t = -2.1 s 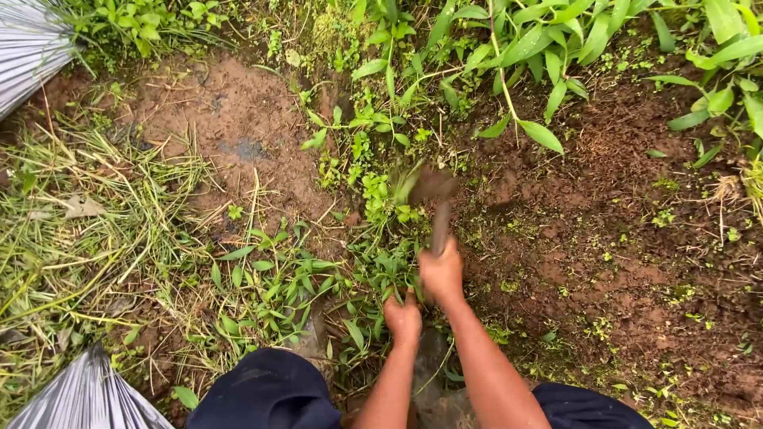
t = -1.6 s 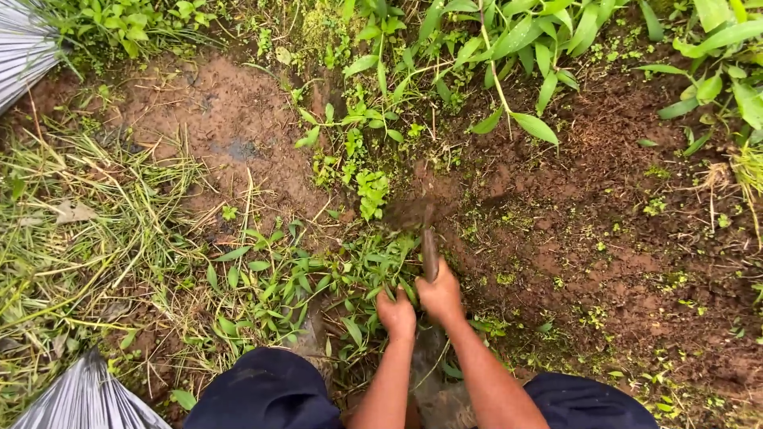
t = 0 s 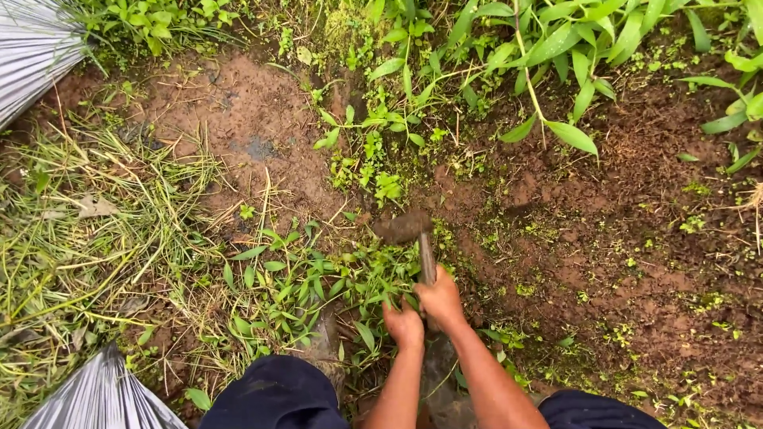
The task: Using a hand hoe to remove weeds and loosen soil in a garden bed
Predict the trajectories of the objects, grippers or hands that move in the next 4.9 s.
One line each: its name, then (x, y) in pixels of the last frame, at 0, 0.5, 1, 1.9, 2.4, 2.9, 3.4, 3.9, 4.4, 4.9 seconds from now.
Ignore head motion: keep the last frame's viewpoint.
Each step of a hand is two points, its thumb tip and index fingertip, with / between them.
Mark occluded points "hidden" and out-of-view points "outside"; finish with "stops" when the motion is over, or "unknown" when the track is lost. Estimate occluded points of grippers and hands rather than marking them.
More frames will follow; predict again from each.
hand hoe with wooden handle: (424, 244) (435, 228) (421, 244) (463, 292) (510, 296) (559, 411) outside outside outside outside
small bunch of leafy weeds: (381, 276) (386, 272) (384, 276) (390, 275) (399, 275) (455, 287) (542, 330) (590, 422) (555, 400) (555, 400)
left hand: (398, 297)/(394, 293) (407, 298)/(394, 293) (407, 302)/(398, 299) (412, 310)/(408, 301) (420, 301)/(411, 296) (446, 295)/(430, 290) (531, 332)/(508, 309) (557, 391)/(544, 387) (546, 341)/(528, 339) (565, 326)/(564, 317)
right hand: (415, 290)/(419, 284) (426, 273)/(433, 263) (419, 283)/(424, 275) (496, 340)/(489, 326) (543, 343)/(536, 321) outside outside outside outside outside

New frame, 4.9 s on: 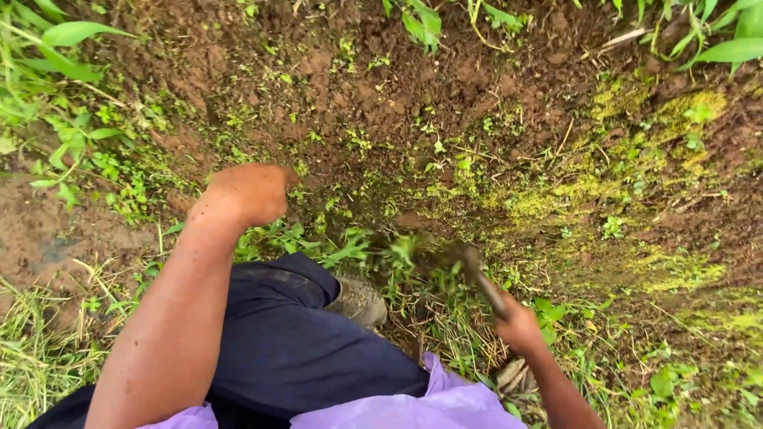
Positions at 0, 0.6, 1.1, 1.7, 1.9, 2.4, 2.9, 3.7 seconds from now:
hand hoe with wooden handle: (476, 274) (386, 222) (486, 273) (423, 250) (491, 278) (613, 167) (413, 111) (200, 17)
left hand: (263, 196)/(298, 179) (265, 195)/(291, 190) (244, 205)/(276, 193) (236, 199)/(265, 191) (262, 191)/(278, 193) (321, 201)/(311, 196) (188, 187)/(186, 190) (131, 172)/(132, 196)
right hand: (495, 320)/(490, 293) (411, 263)/(406, 251) (484, 313)/(491, 302) (446, 288)/(441, 280) (504, 333)/(507, 324) (483, 172)/(512, 172) (351, 168)/(364, 172) (198, 113)/(209, 102)

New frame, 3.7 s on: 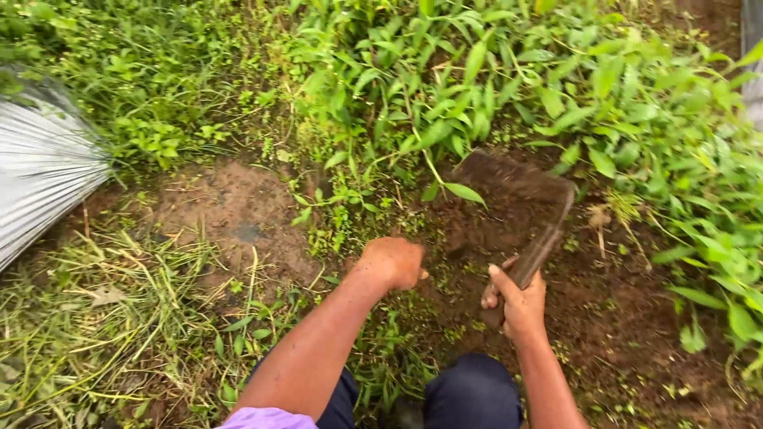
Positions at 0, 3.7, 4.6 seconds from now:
hand hoe with wooden handle: (546, 236) (315, 98) (542, 156)
right hand: (491, 269)/(502, 268) (308, 153)/(324, 143) (484, 174)/(492, 175)

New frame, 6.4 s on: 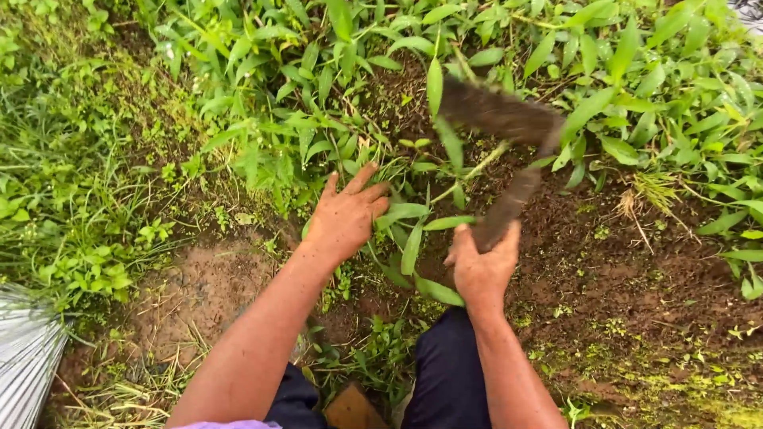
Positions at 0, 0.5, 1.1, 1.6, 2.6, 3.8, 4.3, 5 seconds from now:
hand hoe with wooden handle: (525, 181) (539, 194) (459, 192) (419, 188) (376, 174) (394, 116) (411, 105) (323, 133)
clump of long-stemmed broadleaf weeds: (352, 185) (341, 193) (340, 194) (331, 187) (323, 187) (301, 193) (301, 201) (299, 203)
left hand: (371, 210)/(383, 209) (360, 215)/(371, 213) (343, 215)/(353, 215) (333, 214)/(343, 218) (325, 225)/(324, 236) (308, 237)/(309, 246) (302, 250)/(303, 254) (314, 255)/(312, 256)
right hand: (463, 228)/(476, 220) (468, 238)/(482, 229) (433, 248)/(449, 239) (415, 244)/(423, 230) (380, 228)/(388, 211) (364, 174)/(377, 162) (365, 164)/(381, 146) (334, 183)/(341, 167)

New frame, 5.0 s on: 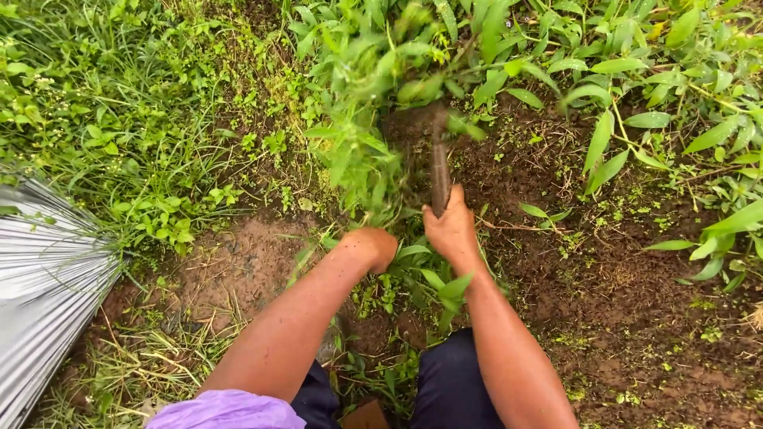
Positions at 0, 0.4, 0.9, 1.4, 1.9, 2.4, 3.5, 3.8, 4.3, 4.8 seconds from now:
hand hoe with wooden handle: (439, 153) (467, 148) (528, 187) (554, 233) (563, 287) (546, 271) (493, 246) (477, 275) (467, 311) (598, 297)
clump of long-stemmed broadleaf weeds: (376, 209) (377, 217) (381, 210) (405, 219) (422, 221) (404, 225) (373, 217) stops
left hand: (378, 265)/(374, 265) (374, 272)/(372, 268) (398, 262)/(389, 268) (427, 259)/(417, 267) (440, 257)/(432, 255) (423, 276)/(426, 266) (399, 257)/(390, 267) (397, 259)/(388, 268) (392, 259)/(380, 265) (388, 267)/(378, 263)
right hand: (434, 205)/(445, 191) (436, 208)/(452, 195) (486, 245)/(505, 234) (522, 289)/(538, 280) (522, 330)/(537, 322) (522, 319)/(539, 308) (484, 305)/(494, 291) (481, 330)/(488, 317) (484, 356)/(492, 334) (546, 337)/(567, 332)

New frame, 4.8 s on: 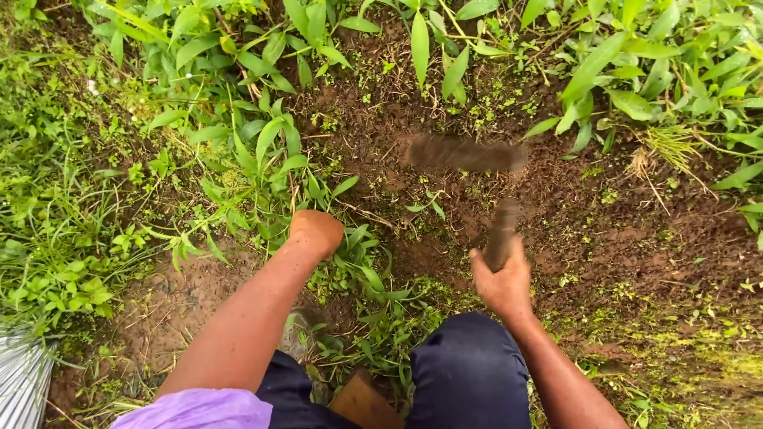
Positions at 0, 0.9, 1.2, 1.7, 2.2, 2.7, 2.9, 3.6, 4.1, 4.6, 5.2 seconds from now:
hand hoe with wooden handle: (507, 200) (452, 253) (463, 255) (436, 267) (430, 212) (407, 184) (382, 230) (388, 172) (367, 180) (338, 211) (371, 262)
clump of long-stemmed broadleaf weeds: (292, 200) (285, 199) (281, 199) (293, 199) (274, 203) (262, 199) (259, 195) (247, 192) (248, 183) (220, 184) (210, 182)
left hand: (324, 245)/(313, 245) (319, 245)/(308, 245) (310, 240)/(305, 246) (337, 242)/(354, 230) (308, 235)/(309, 244) (281, 239)/(282, 245) (280, 240)/(282, 245) (261, 241)/(261, 247) (256, 236)/(255, 240) (214, 236)/(219, 242) (205, 234)/(208, 239)
right hand: (474, 255)/(491, 243) (452, 296)/(459, 292) (453, 297)/(467, 281) (436, 306)/(446, 290) (423, 264)/(435, 245) (399, 239)/(409, 222) (396, 274)/(400, 258) (378, 231)/(386, 217) (359, 238)/(373, 226) (349, 260)/(353, 242) (397, 294)/(398, 276)

